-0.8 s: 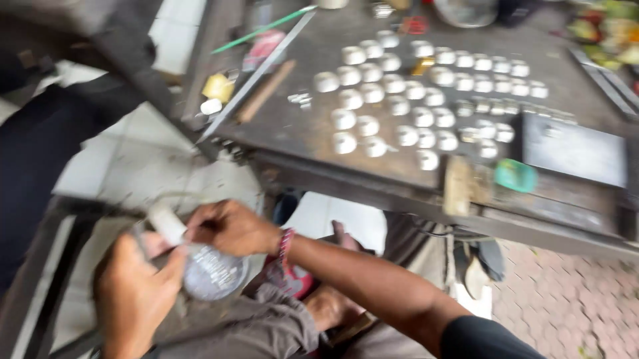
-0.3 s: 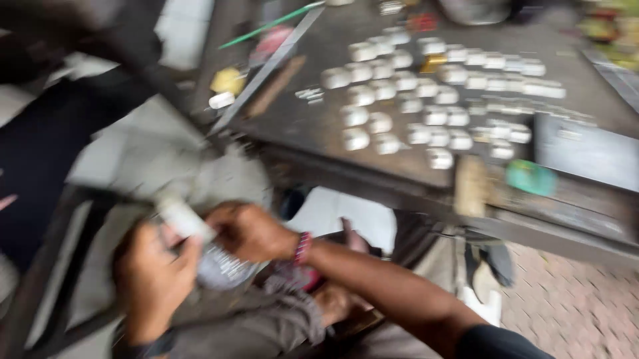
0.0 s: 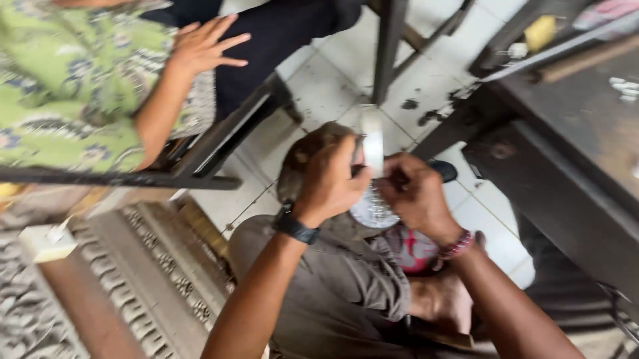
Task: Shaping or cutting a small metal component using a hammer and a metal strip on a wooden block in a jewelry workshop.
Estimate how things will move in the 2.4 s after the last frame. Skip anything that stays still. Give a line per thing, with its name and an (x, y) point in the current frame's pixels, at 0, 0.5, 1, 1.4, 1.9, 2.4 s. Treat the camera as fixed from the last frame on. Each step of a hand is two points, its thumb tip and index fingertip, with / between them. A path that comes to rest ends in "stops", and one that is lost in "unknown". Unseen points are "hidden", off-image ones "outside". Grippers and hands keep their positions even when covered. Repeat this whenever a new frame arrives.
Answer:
dark steel punch: (356, 152) (364, 160) (363, 162) stops
left hand: (367, 169)/(355, 162) (366, 173)/(357, 172) (364, 172)/(356, 174) stops

